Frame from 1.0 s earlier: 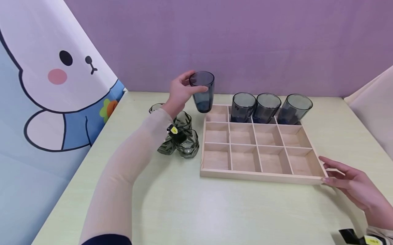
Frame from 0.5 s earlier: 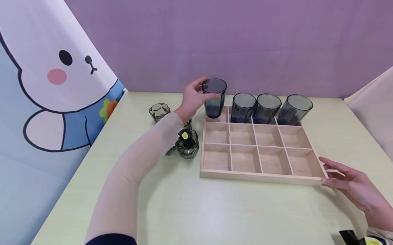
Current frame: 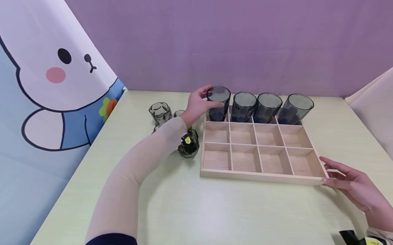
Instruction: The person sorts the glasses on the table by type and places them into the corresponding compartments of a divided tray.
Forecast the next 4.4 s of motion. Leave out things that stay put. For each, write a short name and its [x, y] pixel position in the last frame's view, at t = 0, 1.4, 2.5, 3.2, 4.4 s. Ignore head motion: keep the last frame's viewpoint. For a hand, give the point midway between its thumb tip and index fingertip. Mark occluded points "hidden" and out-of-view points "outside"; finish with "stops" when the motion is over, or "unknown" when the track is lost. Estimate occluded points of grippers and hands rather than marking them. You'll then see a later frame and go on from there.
short faceted gray glass: [160, 113] [160, 113] [160, 113] [160, 114] [157, 102]
left hand: [217, 94] [205, 91] [155, 101] [156, 110] [150, 95]

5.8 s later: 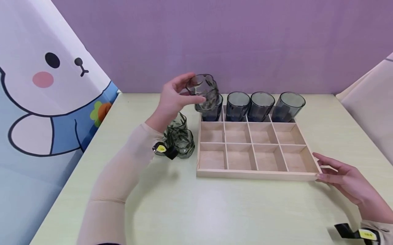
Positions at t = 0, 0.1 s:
left hand: [199, 86] [207, 87]

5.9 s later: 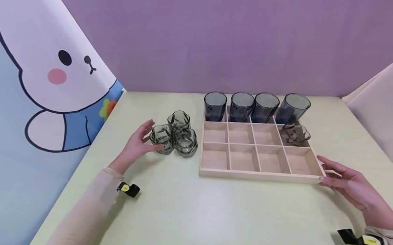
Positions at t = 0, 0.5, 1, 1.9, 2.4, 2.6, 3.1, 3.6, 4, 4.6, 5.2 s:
short faceted gray glass: [161, 139] [162, 139] [161, 139] [160, 125] [180, 119] [189, 122] [217, 122] [239, 125] [255, 125] [269, 128] [268, 130]
left hand: [156, 132] [159, 133] [159, 135] [158, 121] [177, 117] [187, 117] [216, 116] [239, 119] [257, 117] [272, 121] [270, 127]

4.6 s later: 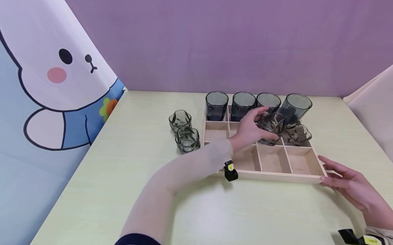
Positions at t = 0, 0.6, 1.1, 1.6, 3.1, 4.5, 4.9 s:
left hand: [274, 121] [272, 126] [269, 130] [264, 124] [176, 101] [178, 120] [174, 119]

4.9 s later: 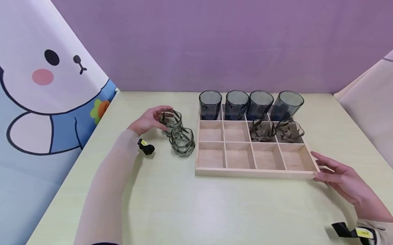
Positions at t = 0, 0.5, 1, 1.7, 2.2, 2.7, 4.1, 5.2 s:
short faceted gray glass: [171, 121] [167, 114] [172, 111] [194, 118] [215, 124] [233, 127] [237, 129] [236, 130]
left hand: [168, 119] [164, 110] [168, 106] [193, 112] [215, 118] [232, 121] [236, 126] [215, 113]

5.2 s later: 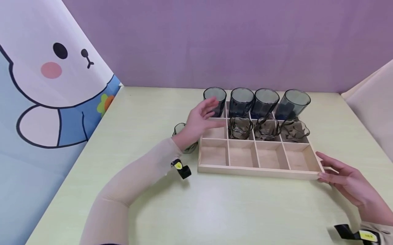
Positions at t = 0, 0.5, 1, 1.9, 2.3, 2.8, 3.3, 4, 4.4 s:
short faceted gray glass: [184, 138] [184, 138] [184, 138] [186, 136] [186, 135] [186, 126] [194, 121] [206, 117] [212, 118]
left hand: [219, 110] [195, 107] [185, 126] [181, 133] [181, 132] [181, 125] [189, 118] [202, 113] [209, 115]

